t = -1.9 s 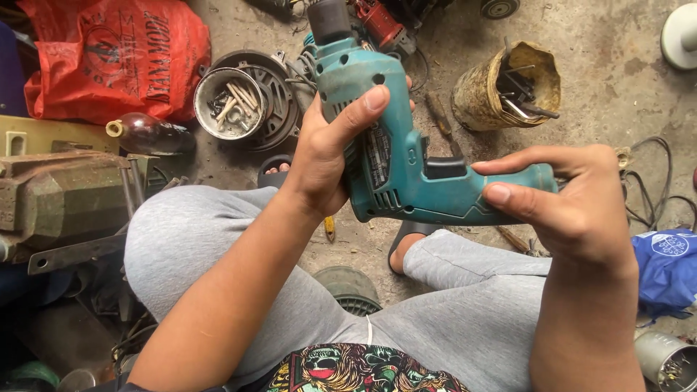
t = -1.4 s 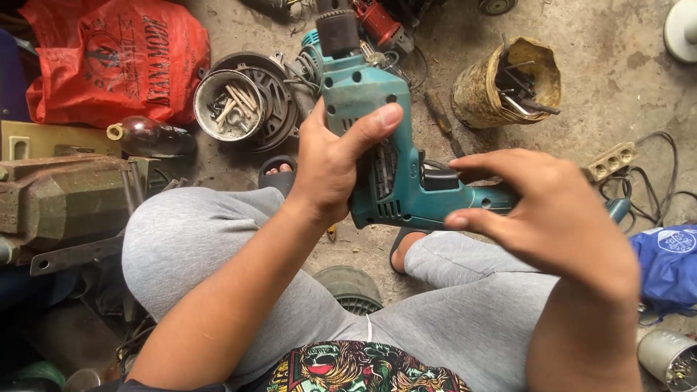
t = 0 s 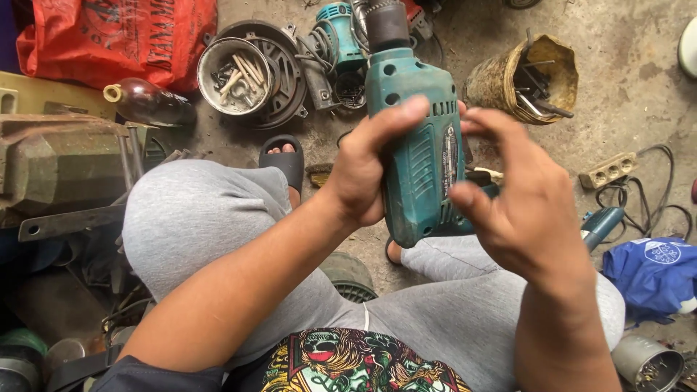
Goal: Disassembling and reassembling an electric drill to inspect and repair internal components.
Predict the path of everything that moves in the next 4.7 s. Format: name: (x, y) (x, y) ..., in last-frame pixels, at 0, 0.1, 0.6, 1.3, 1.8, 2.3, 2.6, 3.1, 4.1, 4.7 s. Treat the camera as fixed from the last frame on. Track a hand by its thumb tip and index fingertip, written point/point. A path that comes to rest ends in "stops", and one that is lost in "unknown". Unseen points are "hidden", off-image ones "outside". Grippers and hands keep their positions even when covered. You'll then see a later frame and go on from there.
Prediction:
teal electric drill body with motor and chuck: (412, 142) (413, 142) (407, 140) (400, 141) (422, 159) (426, 160) (419, 163) (427, 171) (427, 173) (432, 176)
teal drill housing half: (427, 155) (428, 155) (423, 152) (419, 150) (443, 169) (447, 170) (451, 173) (495, 168) (539, 168) (576, 178)
left hand: (418, 117)/(458, 102) (388, 90)/(450, 89) (360, 84)/(428, 98) (351, 81)/(419, 88) (398, 107)/(453, 112) (390, 107)/(451, 121) (387, 105)/(451, 116) (384, 98)/(443, 98) (376, 102)/(430, 99) (379, 100)/(445, 121)
right hand: (453, 184)/(470, 127) (430, 239)/(472, 116) (396, 240)/(440, 114) (398, 237)/(441, 112) (408, 186)/(460, 96) (412, 189)/(467, 98) (418, 185)/(477, 93) (469, 179)/(495, 90) (522, 172)/(548, 77) (592, 175)/(597, 71)

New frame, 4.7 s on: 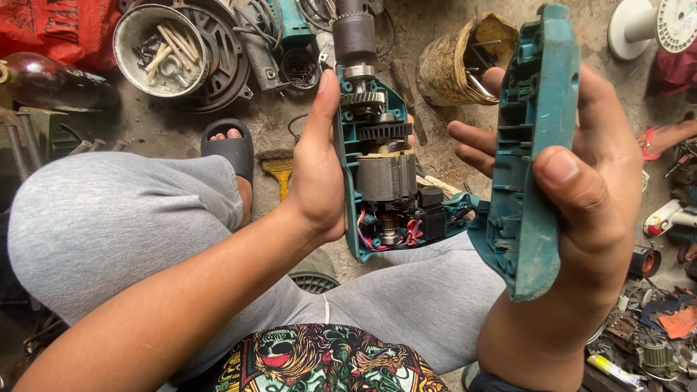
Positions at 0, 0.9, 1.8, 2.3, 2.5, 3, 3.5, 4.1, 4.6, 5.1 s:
teal electric drill body with motor and chuck: (386, 166) (383, 158) (372, 160) (370, 160) (370, 162) (367, 161) (364, 161) (369, 161) (368, 151) (389, 186)
teal drill housing half: (531, 163) (631, 209) (472, 289) (479, 281) (495, 276) (480, 275) (465, 283) (468, 283) (549, 248) (597, 170)
left hand: (320, 80)/(396, 104) (312, 70)/(392, 95) (288, 68)/(379, 88) (287, 70)/(379, 94) (286, 72)/(377, 95) (281, 72)/(368, 85) (281, 70)/(367, 91) (285, 65)/(376, 96) (279, 51)/(380, 76) (364, 91)/(417, 97)
right hand: (549, 160)/(549, 47) (636, 289)/(638, 110) (473, 353)/(426, 258) (482, 343)/(435, 254) (495, 331)/(454, 227) (496, 337)/(437, 241) (482, 352)/(425, 255) (482, 346)/(425, 248) (542, 305)/(525, 209) (686, 139)/(679, 112)

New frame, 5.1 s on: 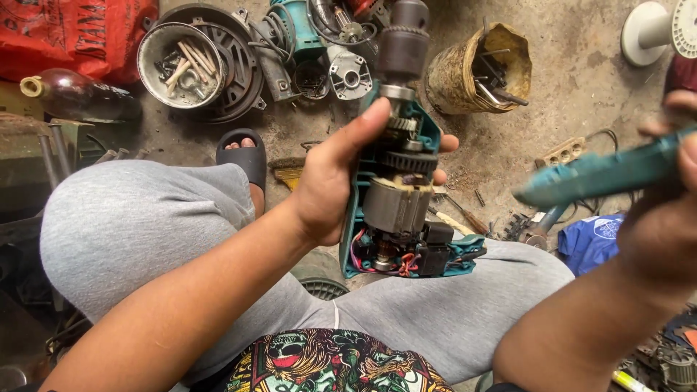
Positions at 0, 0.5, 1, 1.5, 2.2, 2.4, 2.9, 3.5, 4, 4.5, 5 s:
teal electric drill body with motor and chuck: (399, 194) (404, 201) (383, 172) stops
teal drill housing half: (610, 174) (503, 109) (441, 93) stops
left hand: (372, 104)/(424, 108) (391, 117)/(440, 132) (334, 83)/(412, 106) (325, 79)/(408, 103) (330, 84)/(395, 108) (332, 85)/(392, 106) (329, 86)/(393, 105) (337, 91)/(402, 115) (339, 95)/(397, 114) (338, 93)/(398, 116) (329, 88)/(404, 109)
right hand: outside/(695, 114) (457, 101)/(544, 41) (430, 267)/(433, 226) (421, 266)/(421, 229) (429, 256)/(417, 237) (430, 258)/(417, 238) (435, 256)/(420, 234) (424, 259)/(423, 241) (420, 261)/(415, 244) (420, 268)/(407, 246) (432, 258)/(419, 237)

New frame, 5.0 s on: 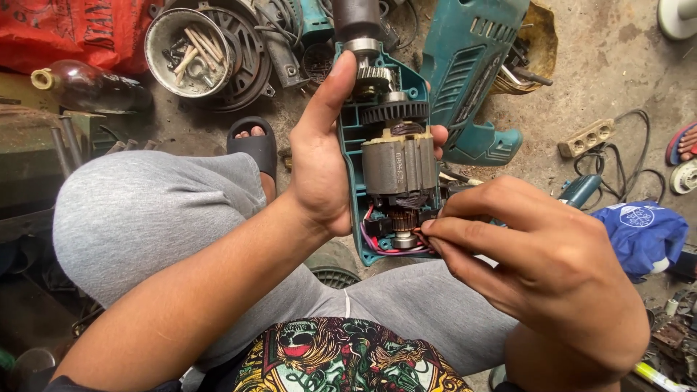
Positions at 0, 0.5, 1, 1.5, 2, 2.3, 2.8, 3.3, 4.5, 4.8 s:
teal drill housing half: (468, 71) (468, 71) (468, 71) (468, 71) (468, 71) (468, 71) (468, 71) (468, 71) outside (478, 171)
left hand: (338, 65)/(418, 89) (339, 67)/(400, 96) (334, 66)/(401, 90) (332, 67)/(397, 90) (331, 64)/(399, 87) (331, 65)/(395, 87) (328, 62)/(402, 86) (339, 64)/(404, 86) (357, 73)/(416, 91) (357, 82)/(418, 106)
right hand: (443, 249)/(430, 227) (440, 243)/(433, 221) (436, 258)/(433, 223) (434, 254)/(429, 231) (428, 245)/(415, 221) (429, 250)/(411, 224) (444, 263)/(416, 223) (428, 245)/(423, 225) outside (490, 195)/(491, 106)

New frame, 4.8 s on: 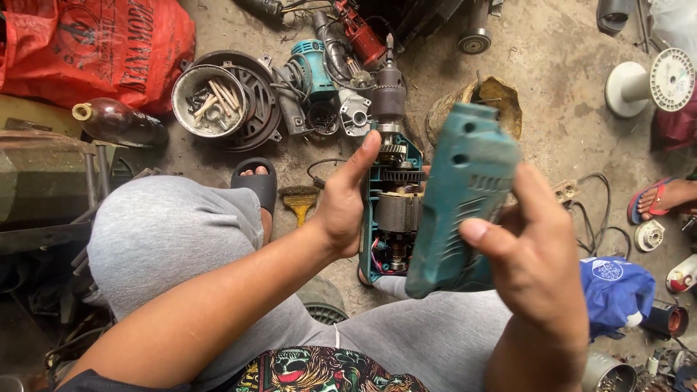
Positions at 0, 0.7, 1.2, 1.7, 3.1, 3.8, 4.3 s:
teal drill housing half: (463, 207) (407, 209) (406, 210) (398, 203) (385, 196) (400, 210) (391, 210)
left hand: (369, 135)/(416, 156) (361, 139)/(417, 155) (369, 143)/(423, 158) (379, 145)/(414, 152) (354, 134)/(405, 151) (390, 149)/(423, 157) (411, 149)/(427, 154)
right hand: (473, 227)/(473, 159) (423, 221)/(434, 157) (417, 214)/(420, 163) (396, 219)/(425, 154) (385, 224)/(414, 149) (400, 184)/(413, 144) (405, 176)/(429, 132)

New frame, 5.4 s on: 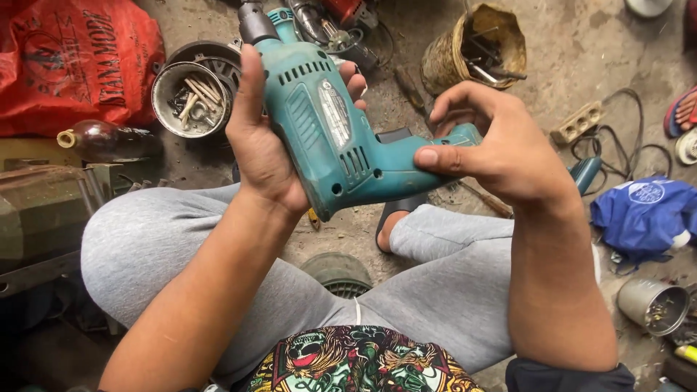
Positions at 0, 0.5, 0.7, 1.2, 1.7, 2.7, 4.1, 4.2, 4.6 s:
teal electric drill body with motor and chuck: (321, 133) (337, 139) (337, 139) (336, 136) (332, 138) (345, 148) (348, 135) (347, 130) (349, 124)
teal drill housing half: (331, 128) (348, 132) (347, 132) (347, 130) (340, 131) (358, 157) (358, 134) (357, 129) (358, 123)
left hand: (231, 64)/(334, 54) (301, 84)/(345, 80) (303, 86)/(348, 85) (314, 97)/(333, 90) (320, 101)/(343, 96) (341, 138)/(384, 91) (299, 104)/(330, 41) (301, 95)/(345, 44) (306, 85)/(328, 30)
right hand: (424, 167)/(433, 125) (368, 197)/(383, 118) (379, 176)/(378, 119) (349, 186)/(351, 121) (347, 181)/(337, 129) (360, 254)/(384, 205) (470, 138)/(464, 99) (465, 142)/(468, 99) (448, 147)/(463, 90)

